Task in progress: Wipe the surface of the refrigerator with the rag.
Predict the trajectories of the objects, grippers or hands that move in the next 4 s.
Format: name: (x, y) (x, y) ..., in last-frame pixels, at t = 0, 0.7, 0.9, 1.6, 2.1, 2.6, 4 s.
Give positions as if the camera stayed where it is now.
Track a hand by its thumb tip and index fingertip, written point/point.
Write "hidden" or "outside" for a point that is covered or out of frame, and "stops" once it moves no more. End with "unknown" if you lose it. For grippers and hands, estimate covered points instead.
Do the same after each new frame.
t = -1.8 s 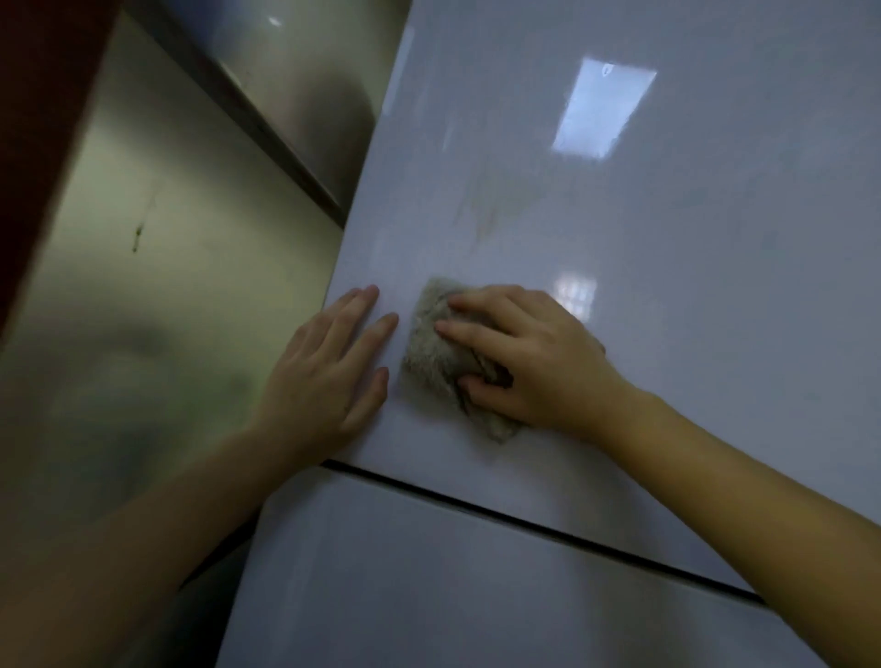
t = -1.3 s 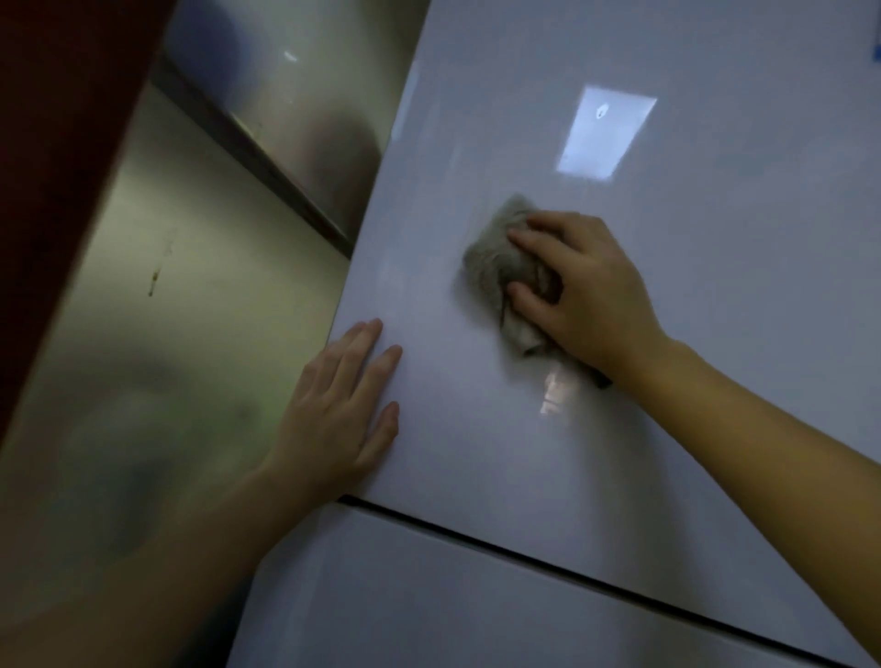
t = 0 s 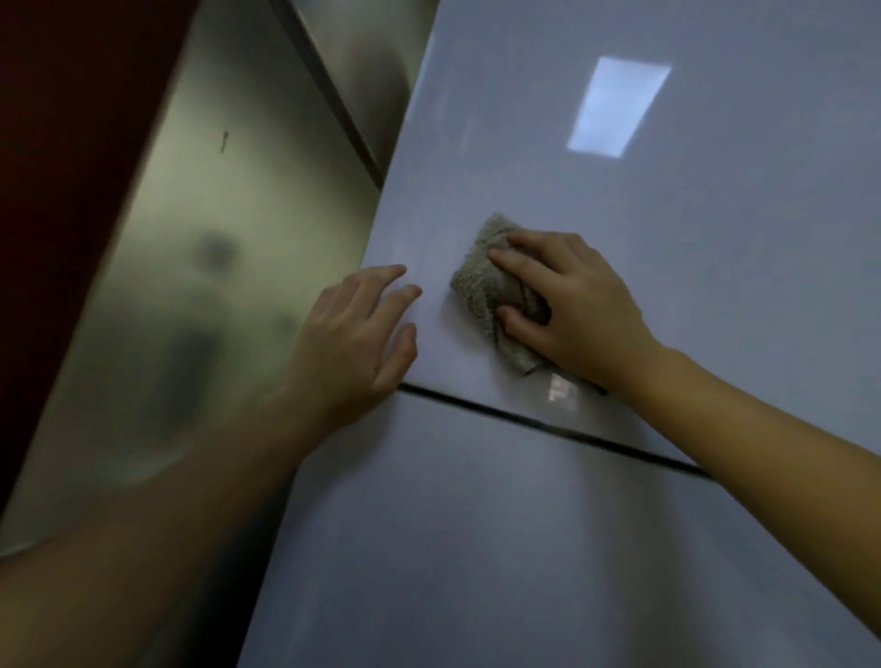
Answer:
gray rag: (498, 289) (415, 376) (375, 377) (348, 382) (519, 439) (723, 480) (750, 265)
left hand: (407, 326)/(406, 293) (327, 474)/(333, 424) (328, 475)/(333, 420) (331, 483)/(329, 425) (346, 483)/(345, 425) (510, 467)/(510, 407) (537, 253)/(532, 215)
right hand: (507, 309)/(500, 254) (420, 394)/(417, 342) (381, 402)/(373, 347) (356, 406)/(350, 355) (530, 454)/(522, 401) (727, 493)/(741, 436) (739, 274)/(766, 225)

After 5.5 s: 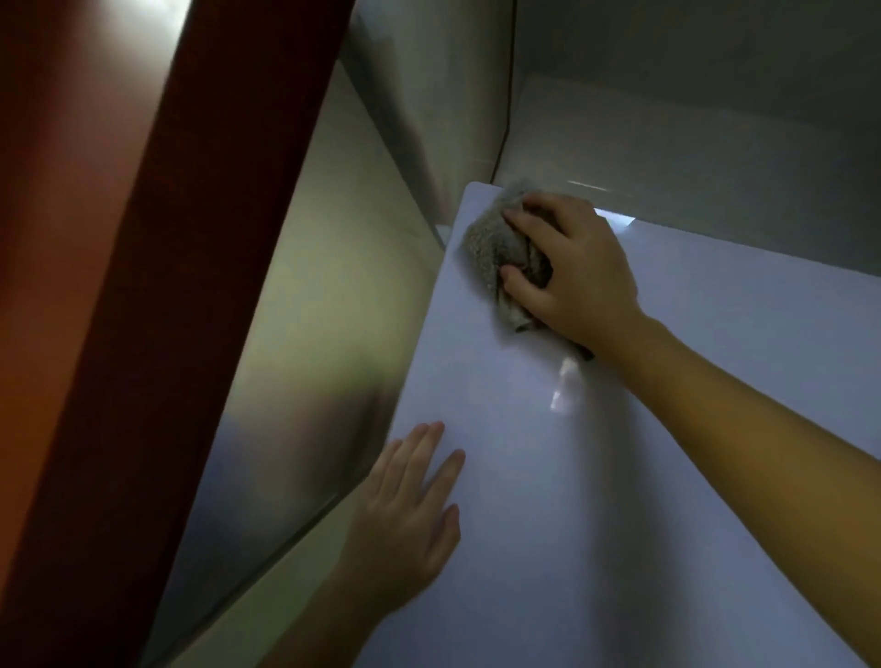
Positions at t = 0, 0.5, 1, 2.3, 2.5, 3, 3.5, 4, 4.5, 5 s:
gray rag: (507, 253) (499, 340) (454, 456) (774, 347) (709, 522) (827, 473) outside (811, 624) (645, 470) (475, 625)
left hand: (451, 505)/(455, 453) (431, 526)/(436, 470) (423, 528)/(430, 479) (570, 532)/(561, 471) (594, 545)/(578, 484) (630, 547)/(609, 488) (639, 563)/(616, 496) (617, 562)/(598, 499) (437, 555)/(417, 501) (377, 648)/(373, 584)
right hand: (506, 271)/(514, 214) (514, 355)/(507, 307) (468, 478)/(450, 426) (774, 373)/(791, 308) (722, 547)/(709, 486) (836, 503)/(845, 437) outside (821, 644)/(813, 581) (656, 497)/(657, 437) (493, 639)/(479, 587)

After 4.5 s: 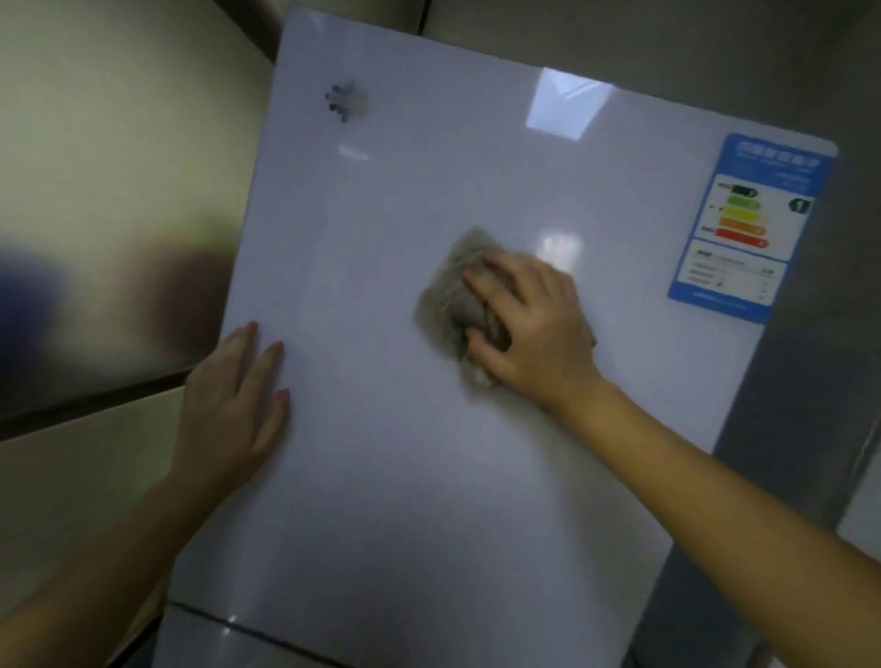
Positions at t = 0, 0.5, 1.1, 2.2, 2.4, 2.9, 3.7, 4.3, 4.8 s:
gray rag: (465, 303) (319, 445) (269, 465) (572, 429) (585, 443) (521, 642) (443, 640) outside (288, 493)
left hand: (280, 386)/(266, 344) (234, 467)/(234, 420) (222, 491)/(221, 441) (382, 458)/(383, 408) (406, 458)/(405, 407) (395, 483)/(395, 430) (294, 588)/(299, 534) (244, 622)/(252, 574) (196, 645)/(200, 597)
right hand: (474, 327)/(477, 271) (336, 457)/(324, 416) (285, 481)/(271, 442) (577, 443)/(586, 396) (591, 460)/(599, 411) (530, 653)/(512, 626) (450, 650)/(448, 611) outside/(336, 649) (293, 517)/(296, 468)

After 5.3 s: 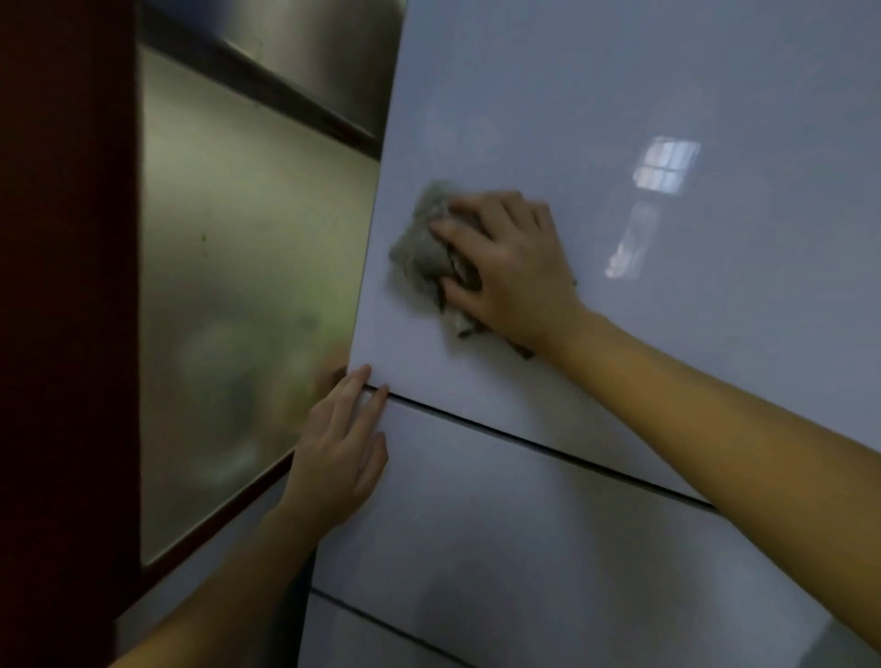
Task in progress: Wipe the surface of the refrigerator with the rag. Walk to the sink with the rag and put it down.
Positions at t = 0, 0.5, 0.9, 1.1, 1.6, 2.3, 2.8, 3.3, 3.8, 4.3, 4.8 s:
gray rag: (438, 255) (401, 369) (511, 400) (546, 387) outside outside hidden hidden hidden hidden hidden
left hand: (379, 432)/(376, 386) (372, 430)/(372, 390) (412, 401)/(411, 361) (424, 410)/(412, 375) outside outside outside outside unknown
right hand: (450, 278)/(447, 229) (419, 399)/(404, 349) (533, 408)/(515, 382) (560, 398)/(554, 357) outside outside unknown

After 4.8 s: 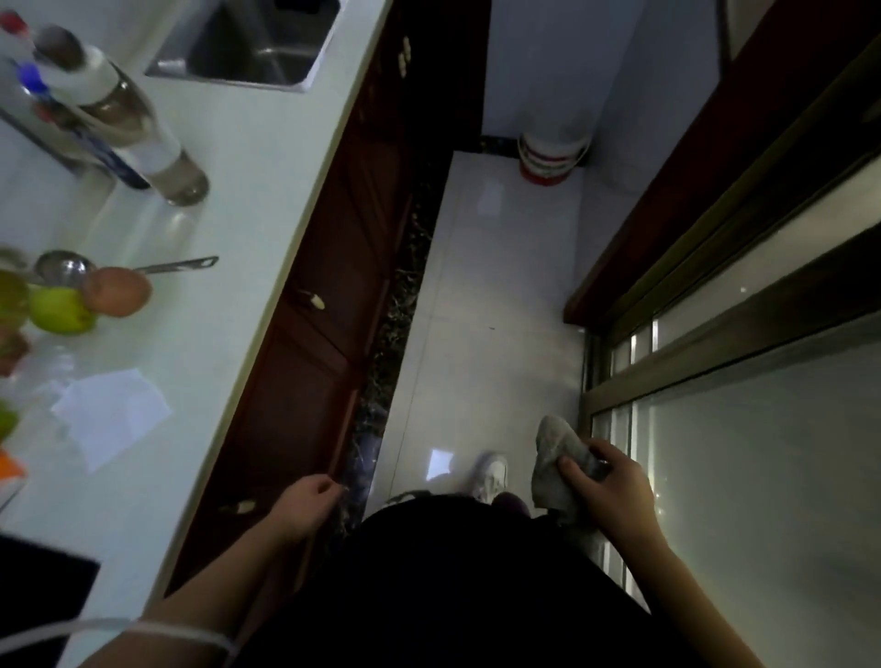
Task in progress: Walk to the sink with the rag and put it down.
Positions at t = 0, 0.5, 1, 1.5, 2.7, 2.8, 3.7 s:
gray rag: (562, 468) (550, 261) (564, 131) (471, 31) (229, 112) (229, 117) (177, 133)
left hand: (339, 492)/(335, 510) (349, 366)/(343, 380) (435, 131)/(436, 143) (385, 157)/(389, 169) (331, 185)/(347, 195) (335, 190)/(351, 200) (326, 210)/(342, 219)
right hand: (560, 463)/(571, 447) (542, 250)/(549, 236) (559, 122)/(570, 118) (464, 24)/(462, 23) (229, 108)/(207, 115) (236, 112)/(213, 120) (193, 120)/(167, 119)

